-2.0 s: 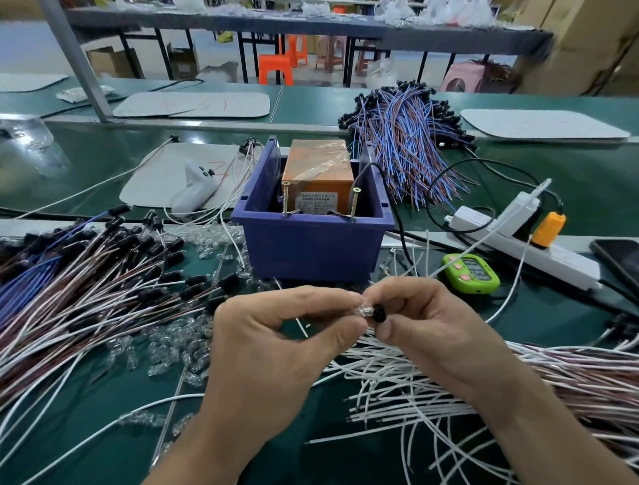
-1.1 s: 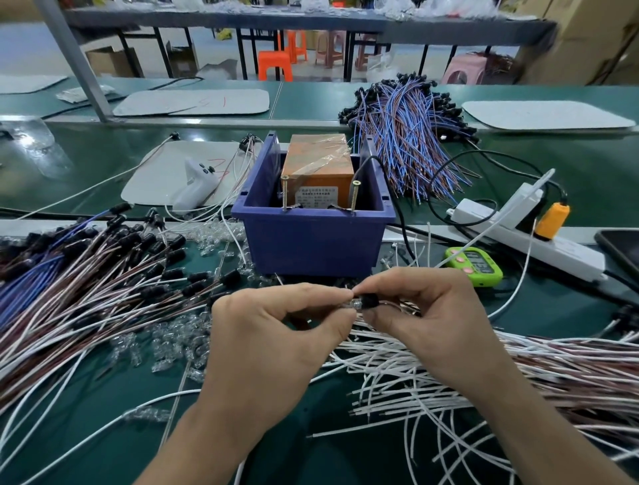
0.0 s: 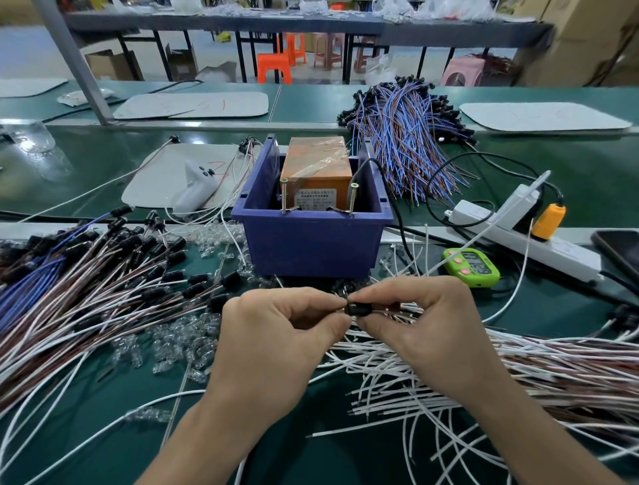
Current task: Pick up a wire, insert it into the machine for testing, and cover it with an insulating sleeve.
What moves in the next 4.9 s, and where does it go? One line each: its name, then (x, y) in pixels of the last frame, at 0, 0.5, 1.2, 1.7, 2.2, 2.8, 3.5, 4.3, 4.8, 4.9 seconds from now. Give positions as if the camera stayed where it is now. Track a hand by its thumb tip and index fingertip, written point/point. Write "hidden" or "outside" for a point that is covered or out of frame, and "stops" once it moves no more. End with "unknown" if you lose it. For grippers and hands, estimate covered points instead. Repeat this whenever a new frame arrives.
white and brown wire with black socket: (360, 309) (360, 311) (368, 294) (394, 322) (378, 313) (367, 311) (368, 312) (360, 315) stops
small clear bulb: (342, 309) hidden hidden (368, 310) (371, 310) hidden hidden hidden hidden hidden
left hand: (348, 319)/(352, 299) (349, 316)/(354, 311) (363, 300)/(358, 288) (374, 317)/(361, 281) (363, 314)/(373, 290) (352, 314)/(364, 297) (355, 313)/(370, 296) (353, 322)/(359, 298) (350, 318)/(355, 298) (350, 318)/(354, 298)
right hand: (357, 319)/(348, 299) (356, 318)/(345, 298) (358, 311)/(356, 287) (394, 323)/(355, 312) (375, 327)/(348, 305) (364, 325)/(347, 302) (364, 323)/(348, 306) (363, 314)/(349, 318) (363, 309)/(358, 325) (363, 311)/(359, 327)

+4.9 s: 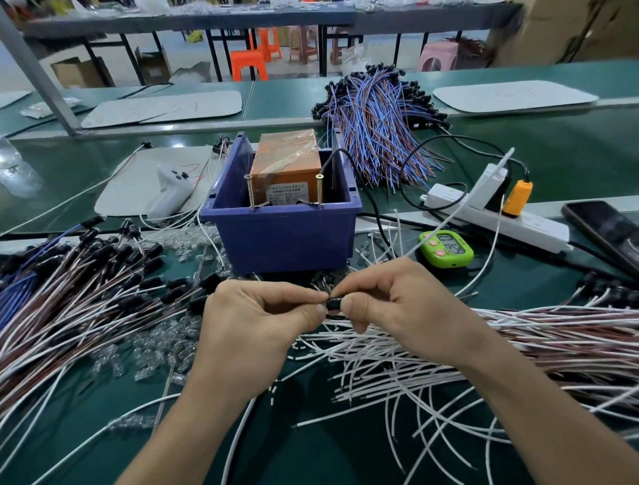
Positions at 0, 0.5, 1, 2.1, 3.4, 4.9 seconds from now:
white and brown wire with black socket: (334, 304) (335, 308) (334, 327) (350, 256) (341, 281) (297, 290)
left hand: (326, 308)/(327, 287) (336, 329)/(330, 301) (337, 353)/(332, 324) (315, 274)/(332, 264) (318, 282)/(326, 265) (201, 237)/(214, 229)
right hand: (339, 300)/(335, 315) (338, 306)/(327, 316) (340, 322)/(322, 326) (354, 251)/(335, 271) (357, 267)/(333, 236) (340, 293)/(340, 310)

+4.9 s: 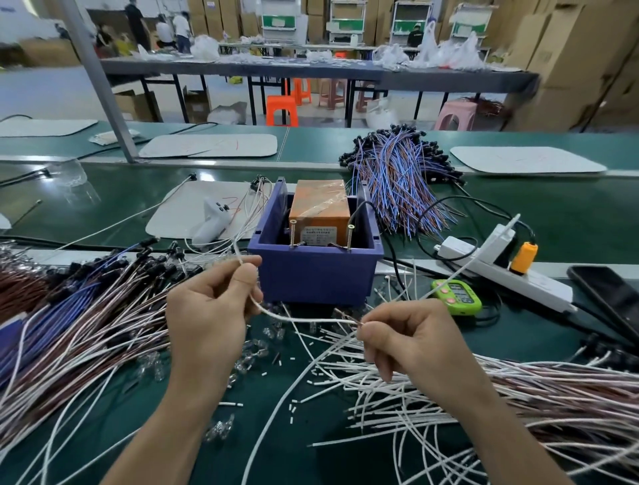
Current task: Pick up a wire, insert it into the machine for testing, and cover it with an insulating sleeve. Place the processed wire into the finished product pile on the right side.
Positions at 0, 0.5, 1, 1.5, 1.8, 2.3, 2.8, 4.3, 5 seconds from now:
white and brown wire with black socket: (324, 320) (377, 314) (331, 341) (322, 342) (320, 333) (311, 320) (366, 306) hidden hidden
left hand: (248, 266)/(260, 261) (265, 276)/(280, 272) (269, 270)/(275, 289) (266, 267)/(275, 285) (243, 256)/(263, 258) (213, 258)/(235, 269) (371, 317)/(372, 279) (486, 377)/(486, 340) (221, 323)/(238, 322)
right hand: (361, 327)/(360, 342) (392, 262)/(380, 277) (356, 256)/(361, 270) (364, 249)/(375, 274) (372, 307)/(383, 329) (354, 334)/(363, 333) (383, 347)/(380, 329) (526, 410)/(526, 345) (262, 322)/(243, 316)

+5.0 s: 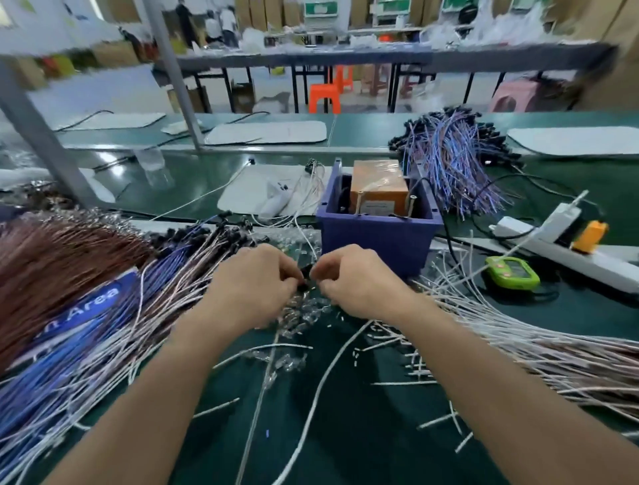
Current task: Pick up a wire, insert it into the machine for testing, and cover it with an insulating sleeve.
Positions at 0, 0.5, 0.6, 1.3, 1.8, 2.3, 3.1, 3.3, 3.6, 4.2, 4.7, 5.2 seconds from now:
white and brown wire with black socket: hidden (254, 278) (254, 276) (309, 271) (422, 284) (416, 280) (421, 279) (418, 281) (415, 284) (401, 295) (398, 295) (397, 301)
left hand: (292, 279)/(305, 280) (235, 288)/(246, 265) (236, 279)/(245, 266) (260, 270)/(267, 266) (400, 284)/(403, 278) (396, 283)/(396, 277) (380, 265)/(377, 249) (351, 250)/(353, 248) (329, 239)/(337, 234) (317, 240)/(322, 246) (346, 242)/(357, 241) (352, 254)/(358, 246)
right hand: (326, 281)/(309, 275) (285, 271)/(274, 276) (281, 275)/(274, 277) (361, 267)/(353, 280) (474, 273)/(458, 259) (429, 279)/(424, 285) (434, 274)/(431, 289) (432, 278)/(433, 293) (430, 282)/(432, 300) (420, 291)/(413, 304) (413, 291)/(415, 306) (410, 294)/(413, 311)

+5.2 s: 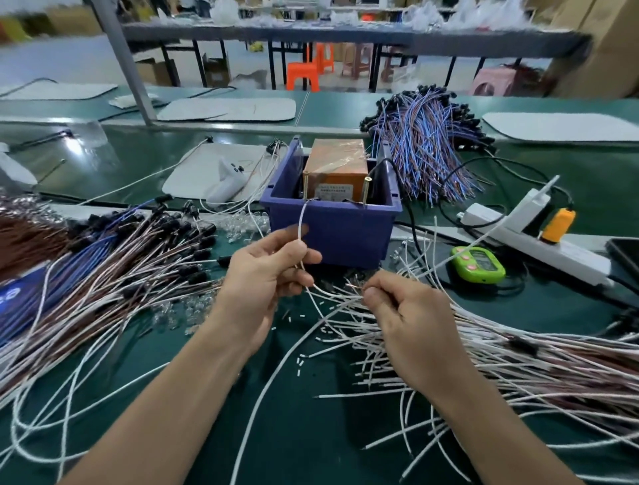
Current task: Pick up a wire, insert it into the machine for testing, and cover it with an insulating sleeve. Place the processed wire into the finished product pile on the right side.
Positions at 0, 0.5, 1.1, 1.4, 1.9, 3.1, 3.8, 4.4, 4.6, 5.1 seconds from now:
white and brown wire with black socket: (351, 299) (348, 294) (353, 307) (347, 296) (342, 276) (352, 280) (340, 244) (469, 172) (439, 216) (419, 236)
left hand: (302, 246)/(309, 235) (300, 249)/(311, 243) (299, 242)/(303, 239) (292, 233)/(293, 226) (279, 225)/(280, 217) (287, 229)/(288, 222) (224, 206)/(227, 223) (262, 219)/(305, 239) (370, 278)/(377, 273) (338, 271)/(352, 264)
right hand: (366, 291)/(368, 310) (364, 289)/(363, 304) (395, 254)/(385, 261) (373, 216)/(386, 223) (362, 203)/(372, 209) (381, 194)/(392, 208) (366, 277)/(372, 245) (419, 153)/(431, 217) (474, 159)/(477, 212) (480, 211)/(456, 213)

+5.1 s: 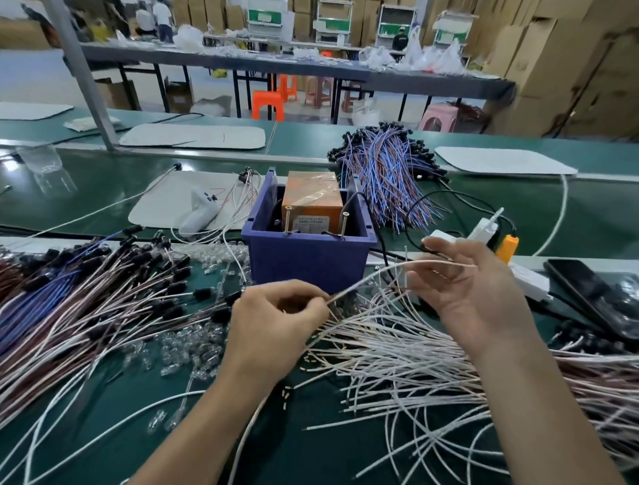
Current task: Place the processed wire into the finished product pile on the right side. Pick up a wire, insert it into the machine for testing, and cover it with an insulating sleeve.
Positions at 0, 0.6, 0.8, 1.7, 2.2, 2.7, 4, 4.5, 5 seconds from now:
white and brown wire with black socket: (394, 266) (444, 303) (440, 322) (442, 313) (445, 315) (447, 316) (443, 317) (441, 317) (447, 317)
left hand: (322, 303)/(335, 296) (345, 325)/(345, 300) (321, 312)/(332, 285) (334, 291)/(296, 337) (322, 293)/(296, 343) (330, 285)/(289, 336) (237, 295)/(234, 288) (253, 294)/(223, 305) (210, 302)/(211, 304)
right hand: (445, 242)/(424, 244) (357, 304)/(328, 277) (334, 317)/(315, 280) (334, 316)/(324, 328) (327, 324)/(320, 328) (329, 325)/(323, 329) (330, 331)/(328, 335) (331, 327)/(325, 325) (331, 323)/(329, 321)

